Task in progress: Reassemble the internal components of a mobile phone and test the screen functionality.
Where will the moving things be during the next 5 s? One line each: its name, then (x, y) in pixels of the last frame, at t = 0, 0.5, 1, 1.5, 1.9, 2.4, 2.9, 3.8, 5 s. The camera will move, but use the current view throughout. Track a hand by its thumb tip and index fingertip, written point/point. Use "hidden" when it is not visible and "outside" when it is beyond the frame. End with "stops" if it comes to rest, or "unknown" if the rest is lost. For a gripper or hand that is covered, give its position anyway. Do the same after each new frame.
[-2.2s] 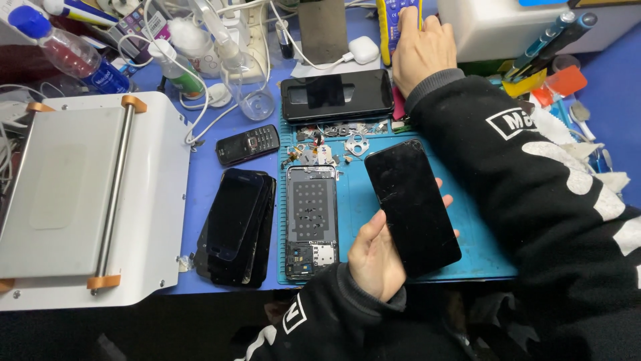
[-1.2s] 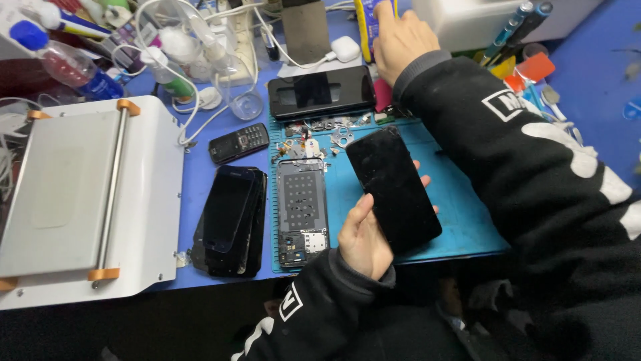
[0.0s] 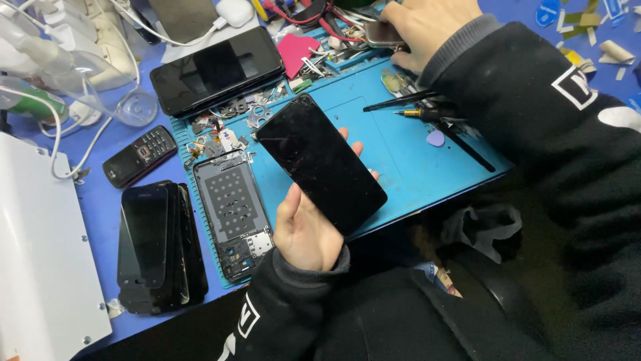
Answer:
crumpled grey rag: (456, 66) (456, 66) (456, 66) (461, 87) (491, 52) (454, 30) stops
white charging cable: hidden hidden hidden hidden hidden hidden hidden (498, 99) (494, 21)
brown and silver case: (384, 33) (386, 12) (395, 15) stops
right hand: (395, 51)/(392, 24) (424, 31)/(425, 16) (569, 43)/(571, 31) (464, 97)/(445, 76) (501, 77)/(494, 53) (529, 59)/(538, 39) (496, 104)/(499, 76) (498, 103)/(505, 89) (488, 40)/(488, 37)

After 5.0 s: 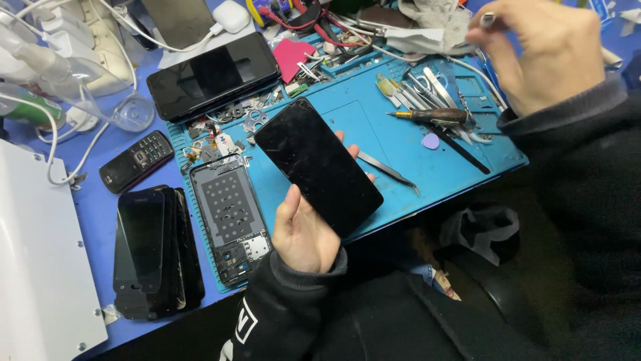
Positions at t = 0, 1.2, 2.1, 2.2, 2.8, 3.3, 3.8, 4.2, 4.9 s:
cracked black smartphone: (319, 167) (317, 171) (297, 158) (301, 154) (311, 150) (320, 152) (367, 217) (366, 215) (363, 221)
white wiping cloth: (419, 40) (416, 19) (416, 44) stops
white charging cable: (487, 22) (423, 136) stops
left hand: (295, 185)/(322, 136) (296, 189)/(321, 139) (269, 190)/(299, 124) (278, 188)/(300, 122) (307, 172)/(330, 133) (342, 176)/(352, 158) (376, 211)/(367, 169) (369, 197)/(371, 175) (358, 189)/(357, 155)
right hand: (482, 42)/(481, 40) (432, 17)/outside (394, 183)/(386, 153) (386, 185)/(375, 159) (384, 191)/(374, 171) (393, 178)/(383, 156) (393, 157)/(379, 138) (382, 156)/(373, 139) (386, 152)/(375, 138)

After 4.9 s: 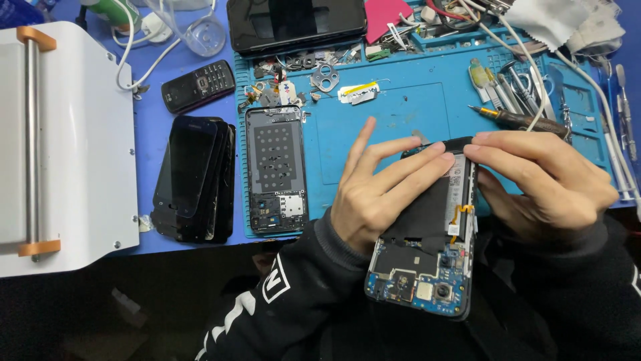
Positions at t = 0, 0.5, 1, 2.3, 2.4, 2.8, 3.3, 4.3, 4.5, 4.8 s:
cracked black smartphone: (425, 229) (391, 200) (349, 169) (388, 134) (393, 132) (394, 126) (395, 126) (388, 132) (386, 133) (388, 139)
white charging cable: (534, 122) (534, 122) (534, 122) (524, 116) (523, 115) (518, 125) (513, 126) (500, 131) (498, 133) (500, 138)
left hand: (431, 193)/(446, 156) (421, 182)/(428, 151) (394, 172)/(389, 155) (406, 137)/(410, 120) (408, 137)/(410, 120) (408, 130)/(409, 115) (414, 131)/(411, 113) (425, 139)/(421, 120) (425, 140)/(426, 124) (427, 144)/(419, 124)
right hand: (480, 162)/(477, 144) (447, 152)/(456, 129) (516, 150)/(534, 123) (517, 132)/(516, 82) (512, 131)/(518, 79) (508, 136)/(515, 113) (503, 133)/(512, 111) (496, 141)/(498, 119) (494, 143)/(497, 119) (483, 177)/(504, 95)

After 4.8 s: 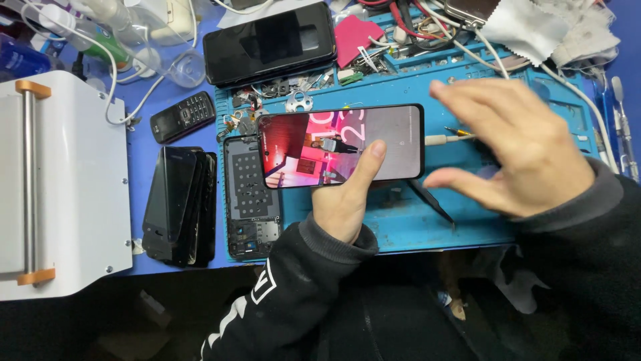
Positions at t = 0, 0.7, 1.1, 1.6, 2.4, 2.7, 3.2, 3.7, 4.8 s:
cracked black smartphone: (340, 145) (347, 146) (341, 144) (345, 142) (346, 141) (345, 143) (346, 144) (349, 146) (351, 138)
white charging cable: (441, 139) (433, 140) (424, 136) (432, 134) (433, 132) (434, 134) (436, 135) (441, 136) (435, 133)
left hand: (376, 149)/(372, 129) (404, 188)/(408, 158) (394, 178)/(397, 152) (399, 176)/(399, 145) (398, 172)/(398, 146) (398, 174)/(398, 147) (399, 174)/(398, 148) (401, 178)/(402, 153) (398, 175)/(405, 154)
right hand: (428, 178)/(432, 99) (413, 183)/(395, 103) (410, 176)/(388, 99) (398, 165)/(398, 93) (400, 162)/(406, 87) (401, 159)/(402, 86) (404, 162)/(409, 88) (406, 168)/(410, 94) (399, 166)/(402, 96)

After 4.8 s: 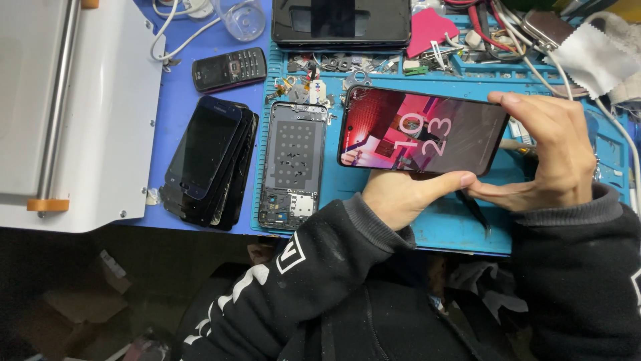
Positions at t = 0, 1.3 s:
left hand: (464, 178)/(469, 160) (458, 172)/(453, 152)
right hand: (459, 171)/(508, 99) (507, 147)/(512, 130)

